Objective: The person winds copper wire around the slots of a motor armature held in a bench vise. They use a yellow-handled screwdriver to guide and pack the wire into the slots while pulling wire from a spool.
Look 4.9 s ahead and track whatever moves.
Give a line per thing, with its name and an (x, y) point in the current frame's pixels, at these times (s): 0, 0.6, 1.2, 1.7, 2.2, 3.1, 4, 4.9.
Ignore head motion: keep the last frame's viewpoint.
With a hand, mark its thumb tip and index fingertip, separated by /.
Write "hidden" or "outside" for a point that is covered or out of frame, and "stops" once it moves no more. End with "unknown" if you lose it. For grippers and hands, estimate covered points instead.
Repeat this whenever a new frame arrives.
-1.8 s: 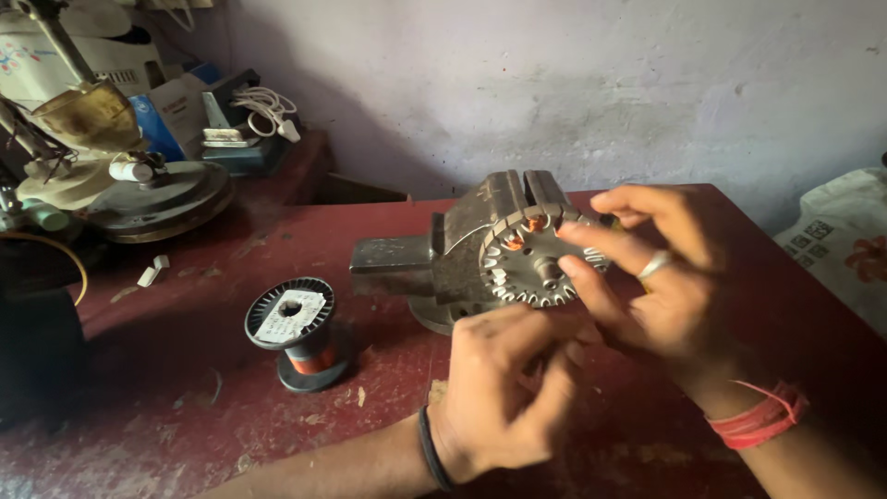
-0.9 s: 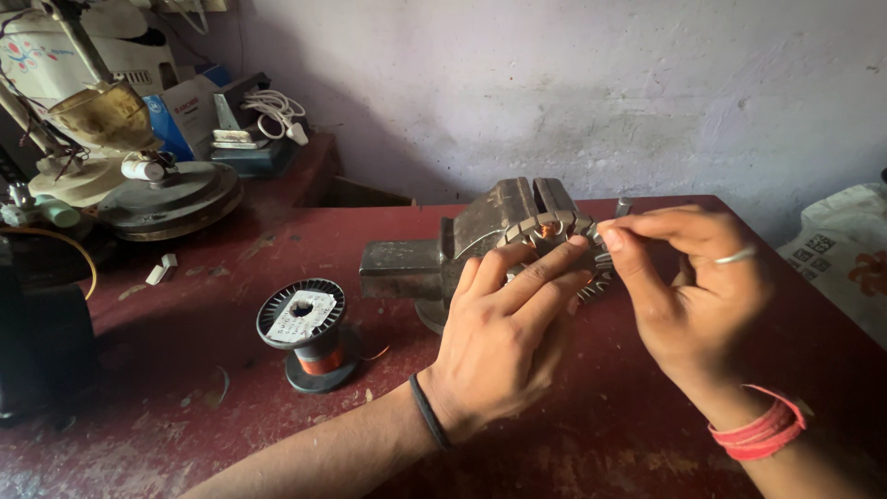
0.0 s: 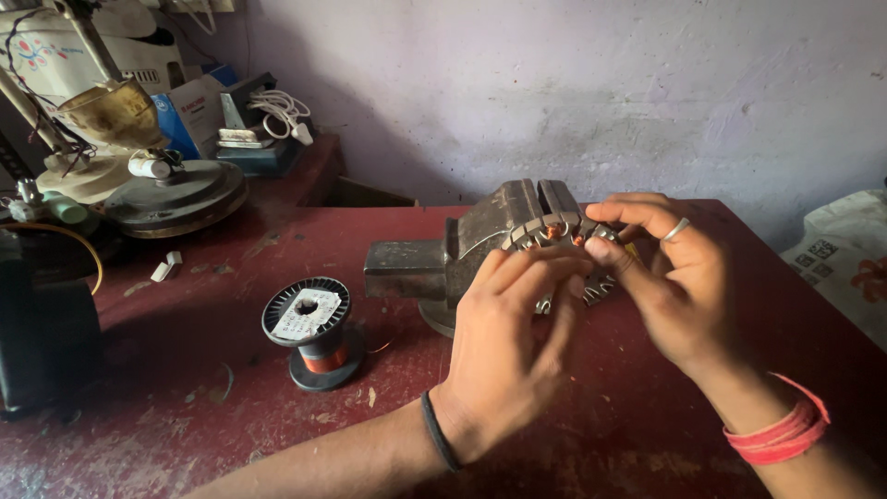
strand of copper wire: (582, 263) (547, 285) (549, 275) (539, 289) (533, 306) (522, 301) (531, 292) (543, 313)
left hand: (578, 279)/(588, 259) (540, 299)/(551, 298) (536, 288)/(550, 282) (534, 312)/(546, 309) (533, 333)/(547, 333) (527, 321)/(536, 325) (533, 305)/(539, 304) (540, 339)/(545, 343)
right hand: (595, 248)/(592, 219) (565, 265)/(555, 228) (568, 258)/(555, 232) (550, 266)/(538, 242) (549, 265)/(530, 249) (521, 272)/(517, 246) (535, 256)/(529, 242) (514, 256)/(516, 243)

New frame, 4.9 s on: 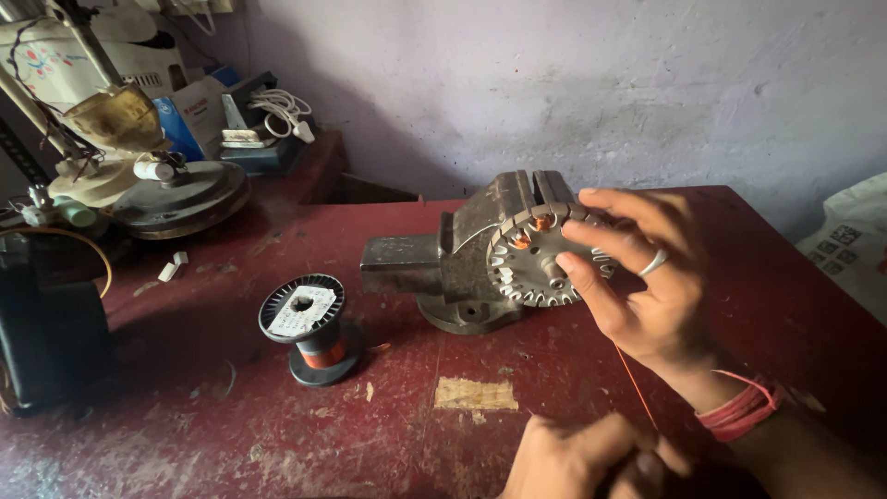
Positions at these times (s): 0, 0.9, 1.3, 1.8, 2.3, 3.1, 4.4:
strand of copper wire: (636, 385) (587, 273) (629, 238) (625, 217) (582, 236) (593, 248) (590, 256)
left hand: (632, 452)/(647, 463) (563, 285)/(568, 270) (577, 275)/(582, 261) (590, 269)/(592, 256) (575, 252)/(580, 247) (588, 268)/(595, 255) (585, 284)/(595, 280)
right hand: (565, 255)/(573, 227) (581, 218)/(582, 215) (605, 210)/(616, 212) (603, 205)/(605, 185) (593, 209)/(583, 194) (591, 214)/(582, 202) (579, 213)/(572, 206)

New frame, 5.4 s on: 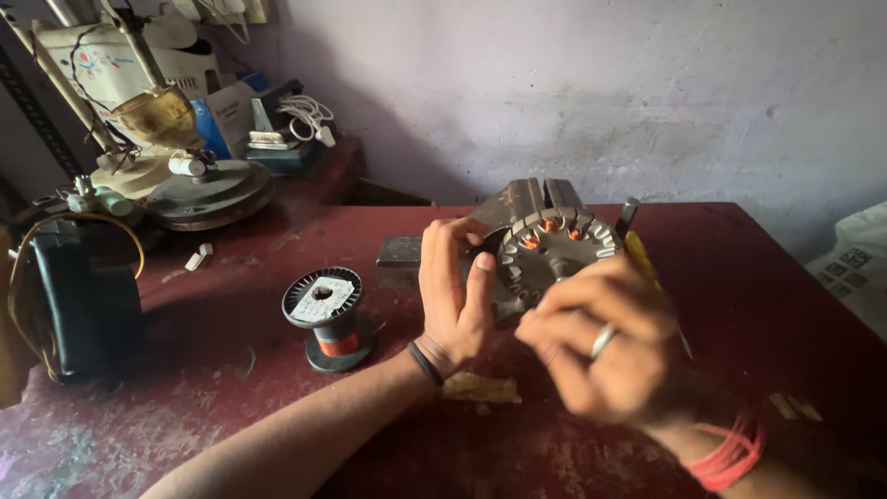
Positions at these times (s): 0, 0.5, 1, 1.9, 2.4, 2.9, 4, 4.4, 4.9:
strand of copper wire: (529, 308) (577, 358) (649, 436) stops
left hand: (490, 257)/(481, 233) (548, 353)/(494, 265) (542, 374)/(489, 260) (638, 295)/(598, 214) (616, 254)/(619, 220) (620, 261)/(619, 222) (626, 251)/(628, 214) (628, 248)/(630, 210) (630, 230)/(640, 213)
right hand: (533, 328)/(539, 330) outside (725, 354)/(796, 321) unknown

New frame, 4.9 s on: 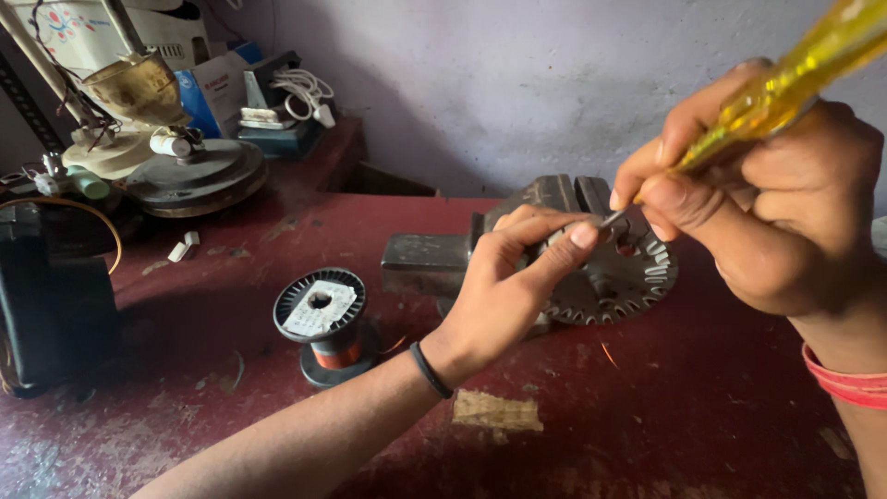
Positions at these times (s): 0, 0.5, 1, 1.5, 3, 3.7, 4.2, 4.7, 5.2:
yellow-handled screwdriver: (755, 111) (762, 103) (736, 98) (747, 104) outside (884, 322) (879, 337) (850, 333) (837, 323)
left hand: (589, 240)/(599, 229) (599, 243)/(594, 234) (605, 242)/(602, 227) (611, 247)/(603, 228) (584, 183)/(624, 181) (618, 198)/(650, 197) (650, 264)/(652, 204) (629, 262)/(638, 213) (624, 262)/(631, 218)
right hand: (660, 172)/(670, 156) (719, 124)/(720, 100) (663, 156)/(694, 143) (660, 181)/(692, 179) (783, 280)/(793, 243) (784, 285)/(779, 268) (778, 294)/(764, 272) (749, 292)/(741, 268) (745, 290)/(731, 269)

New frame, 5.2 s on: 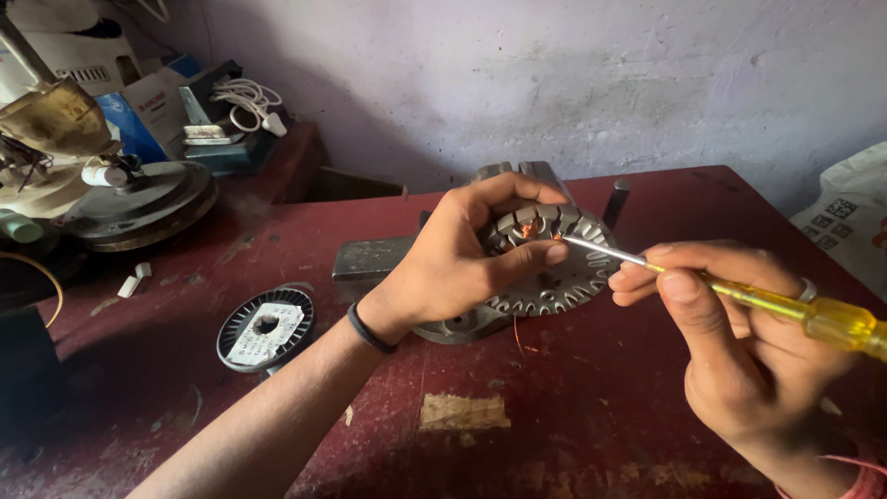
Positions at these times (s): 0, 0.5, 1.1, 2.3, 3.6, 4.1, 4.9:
yellow-handled screwdriver: (769, 304) (759, 308) (810, 203) (637, 267) (664, 304) stops
strand of copper wire: (518, 335) (518, 335) (518, 335) hidden (661, 404) (648, 402) (631, 393)
left hand: (560, 256)/(565, 209) (551, 240)/(556, 226) (538, 214)/(547, 197) (537, 404)/(491, 419) (570, 241)/(559, 196) (569, 241)/(594, 210) (548, 229)/(577, 191)
right hand: (677, 277)/(664, 254) (660, 274)/(654, 248) (748, 194)/(726, 217) (634, 284)/(692, 305) (675, 250)/(675, 225) (640, 252)/(619, 212) (633, 267)/(638, 252)

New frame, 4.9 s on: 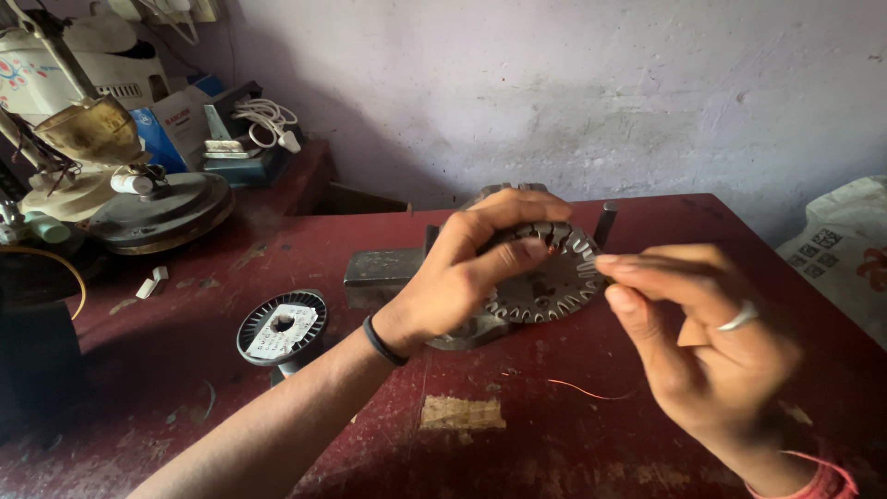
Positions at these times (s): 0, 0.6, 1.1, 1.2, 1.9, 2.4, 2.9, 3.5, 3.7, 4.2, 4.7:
strand of copper wire: (610, 398) (605, 392) (606, 395) (607, 397) (558, 355) (599, 405) (606, 424) (611, 430) (608, 436) (648, 296) (582, 401)
left hand: (540, 251)/(568, 218) (534, 238)/(574, 206) (526, 235)/(565, 217) (522, 229)/(557, 218) (520, 222)/(565, 231) (523, 220)/(554, 228) (556, 258)/(552, 228) (573, 273)/(561, 234) (567, 277)/(559, 234) (548, 273)/(569, 204) (525, 258)/(557, 215)
right hand: (616, 287)/(620, 273) (592, 291)/(573, 259) (590, 294)/(568, 263) (587, 297)/(569, 266) (569, 324)/(579, 279) (583, 318)/(567, 308) (589, 329)/(581, 331) (588, 328)/(578, 335) (588, 340)/(581, 344) (614, 300)/(629, 231) (569, 319)/(558, 292)

